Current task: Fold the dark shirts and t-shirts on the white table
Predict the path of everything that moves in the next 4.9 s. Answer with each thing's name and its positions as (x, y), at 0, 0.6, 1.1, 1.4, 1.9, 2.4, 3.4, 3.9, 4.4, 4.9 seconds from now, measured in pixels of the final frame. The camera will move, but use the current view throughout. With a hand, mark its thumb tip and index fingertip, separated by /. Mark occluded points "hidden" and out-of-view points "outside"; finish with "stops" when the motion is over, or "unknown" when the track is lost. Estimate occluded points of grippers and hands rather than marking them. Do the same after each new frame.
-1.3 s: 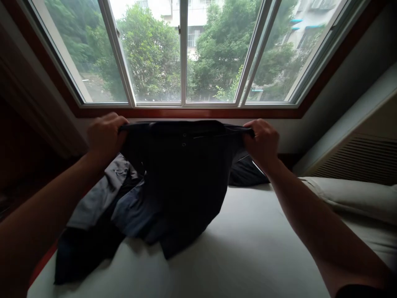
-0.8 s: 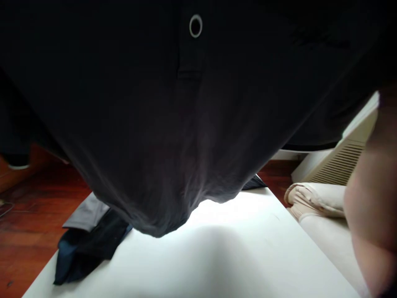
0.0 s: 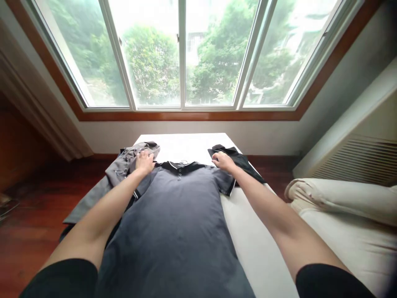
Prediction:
navy polo shirt with white trim: (177, 228) (177, 220) (179, 216) (179, 212) (181, 212) (187, 210) (180, 205) (180, 204) (180, 206) (178, 210)
left hand: (156, 162)/(154, 157) (172, 172)/(174, 172) (170, 168)/(170, 165) (171, 161)/(170, 160) (181, 167)/(182, 163) (184, 168)/(182, 161) (224, 221)/(225, 203) (225, 223)/(228, 206) (208, 231)/(216, 223) (137, 176)/(131, 176)
right hand: (212, 160)/(212, 159) (198, 163)/(200, 165) (196, 171)/(196, 169) (196, 161)/(196, 161) (194, 165)/(195, 162) (193, 167)/(194, 161) (224, 172)/(231, 168) (219, 156)/(222, 156) (196, 172)/(195, 166) (194, 173)/(195, 166)

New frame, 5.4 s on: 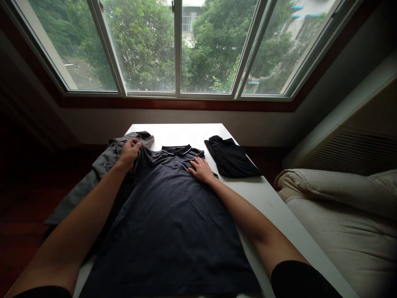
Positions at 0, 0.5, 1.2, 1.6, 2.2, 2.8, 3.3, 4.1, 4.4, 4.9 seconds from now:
navy polo shirt with white trim: (176, 205) (178, 206) (176, 204) (176, 204) (176, 204) (177, 204) (177, 231) (174, 188) stops
right hand: (189, 169)/(190, 162) (196, 160)/(194, 157) (194, 162)/(192, 156) (232, 219)/(221, 215) (229, 239)/(218, 239) (240, 235)/(229, 235) (283, 261)/(277, 269) (209, 161)/(209, 157) (201, 164)/(203, 159) (200, 162)/(203, 160)

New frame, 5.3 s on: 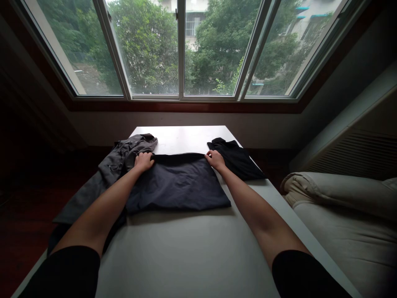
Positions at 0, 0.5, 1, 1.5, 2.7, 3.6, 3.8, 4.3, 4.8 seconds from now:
navy polo shirt with white trim: (179, 182) (184, 184) (181, 188) (183, 200) (186, 192) (188, 194) (188, 193) (189, 195) (186, 196)
left hand: (155, 161)/(154, 158) (177, 164)/(177, 157) (172, 171)/(171, 171) (167, 170)/(168, 167) (159, 172)/(158, 169) unknown
right hand: (206, 156)/(207, 156) (181, 211)/(179, 197) (205, 198)/(201, 198) (208, 195)/(204, 188) (220, 174)/(219, 172) (214, 195)/(212, 187) (216, 192)/(213, 188) (218, 193)/(215, 189) (194, 191)/(193, 179)

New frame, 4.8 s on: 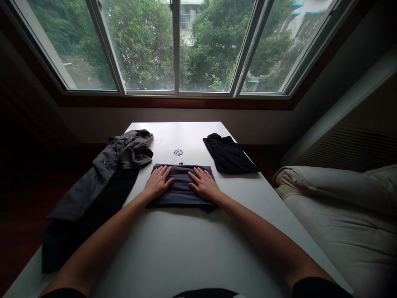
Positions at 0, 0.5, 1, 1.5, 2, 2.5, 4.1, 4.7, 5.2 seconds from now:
navy polo shirt with white trim: (181, 186) (181, 186) (181, 186) (181, 186) (183, 191) (184, 202) (230, 153) (224, 152) (224, 152)
left hand: (173, 179)/(172, 168) (174, 178)/(177, 168) (176, 179)/(173, 167) (173, 177)/(170, 168) (162, 173)/(161, 169) (174, 172)/(177, 166) (219, 146)/(215, 141) (182, 161)/(183, 154) (147, 147)/(147, 152)
right hand: (190, 184)/(189, 173) (187, 179)/(186, 171) (196, 181)/(198, 170) (187, 201)/(186, 185) (210, 186)/(211, 174) (202, 181)/(202, 178) (249, 126)/(252, 123) (226, 157)/(226, 154) (231, 157)/(228, 156)

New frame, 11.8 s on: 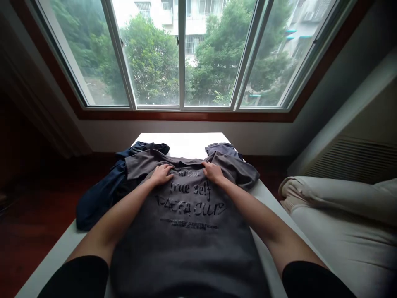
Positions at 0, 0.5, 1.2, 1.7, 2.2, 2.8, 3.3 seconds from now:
grey printed t-shirt: (188, 217) (186, 212) (186, 205) (184, 207) (181, 207) (179, 208) (178, 210)
left hand: (173, 175)/(173, 168) (165, 170)/(161, 164) (171, 156)/(169, 149) (195, 181)/(193, 173) (201, 181)/(196, 171) (221, 240)/(227, 225) (217, 234)/(224, 220)
right hand: (204, 170)/(203, 164) (197, 163)/(196, 154) (209, 158)/(207, 158) (243, 164)/(249, 166) (245, 161)/(247, 160) (211, 157)/(208, 154) (207, 170)/(205, 166)

